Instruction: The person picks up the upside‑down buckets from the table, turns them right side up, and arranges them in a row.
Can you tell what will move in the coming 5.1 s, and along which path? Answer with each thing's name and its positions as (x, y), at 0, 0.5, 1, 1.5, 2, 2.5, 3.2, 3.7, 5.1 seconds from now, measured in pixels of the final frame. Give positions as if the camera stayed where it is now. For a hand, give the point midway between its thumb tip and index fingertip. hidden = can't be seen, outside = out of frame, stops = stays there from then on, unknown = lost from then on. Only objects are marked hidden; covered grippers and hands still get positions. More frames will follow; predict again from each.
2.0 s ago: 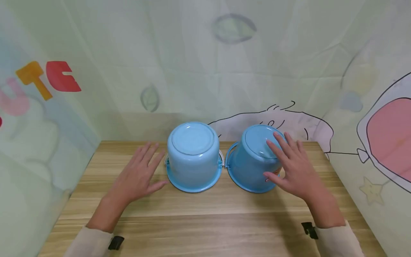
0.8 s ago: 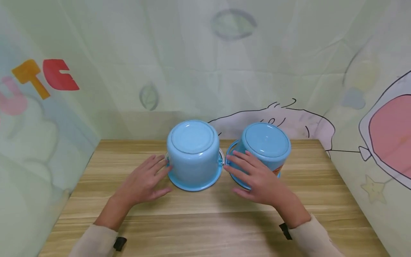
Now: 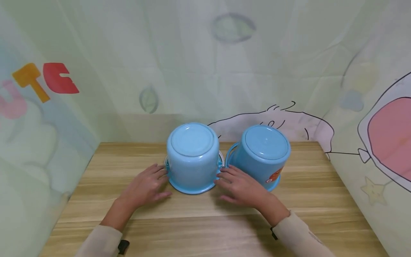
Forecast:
left hand: (163, 184) (165, 186) (165, 187) (165, 186) (166, 186) (166, 187) (166, 186) (161, 175) (155, 176)
right hand: (210, 188) (208, 186) (208, 184) (210, 182) (207, 182) (207, 180) (209, 180) (210, 179) (215, 180)

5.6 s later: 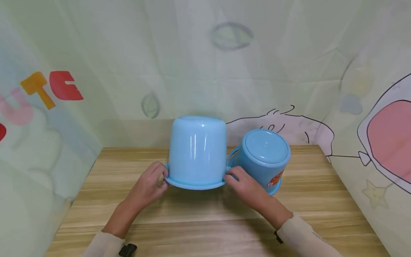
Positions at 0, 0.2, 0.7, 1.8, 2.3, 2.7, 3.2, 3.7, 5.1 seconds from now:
light blue bucket with white handle: (198, 153) (198, 152) (199, 146) (201, 138) (201, 143) (201, 150) (200, 158) (201, 165) (201, 168)
left hand: (157, 177) (158, 176) (157, 171) (161, 161) (161, 157) (161, 155) (162, 154) (163, 152) (163, 146)
right hand: (219, 178) (221, 176) (222, 172) (227, 162) (227, 159) (226, 157) (225, 156) (225, 153) (222, 143)

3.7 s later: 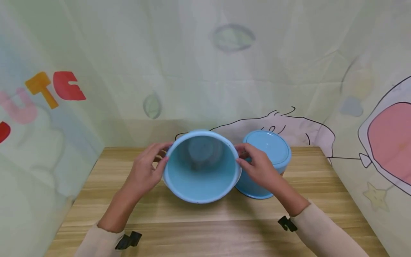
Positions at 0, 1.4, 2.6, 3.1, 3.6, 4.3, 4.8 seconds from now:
left hand: (165, 152) (165, 146) (163, 143) (161, 146) (160, 155) (162, 155) (161, 151)
right hand: (226, 154) (223, 144) (217, 144) (220, 150) (221, 158) (219, 157) (217, 153)

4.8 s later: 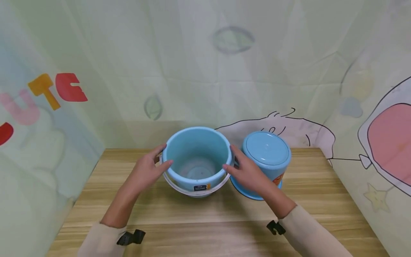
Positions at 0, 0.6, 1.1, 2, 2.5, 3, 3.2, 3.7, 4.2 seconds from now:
light blue bucket with white handle: (197, 161) (196, 157) (195, 153) stops
left hand: (162, 152) (162, 147) (160, 143) (160, 139) (159, 135) (166, 139) (171, 142) (188, 151) (209, 167)
right hand: (217, 153) (215, 148) (212, 144) (211, 141) (216, 144) (231, 150) (238, 152) (256, 157) (279, 163)

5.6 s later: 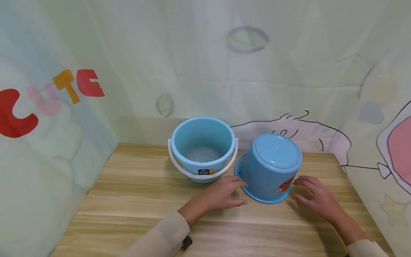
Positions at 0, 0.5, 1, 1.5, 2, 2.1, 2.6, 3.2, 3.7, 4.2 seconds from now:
left hand: (239, 193) (237, 193) (238, 194) (236, 191) (237, 189) (238, 189) (238, 189) (237, 188) (238, 184) (239, 185)

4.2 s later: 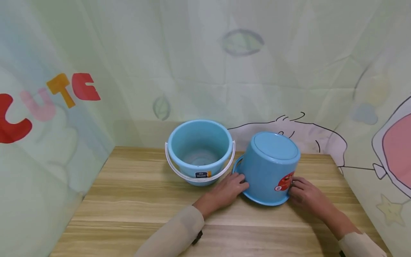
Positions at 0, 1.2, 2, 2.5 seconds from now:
blue bucket with red sticker: (268, 168) (270, 163) (275, 157) (278, 153)
left hand: (237, 187) (234, 184) (237, 178) (239, 175)
right hand: (279, 195) (288, 188) (296, 183) (302, 181)

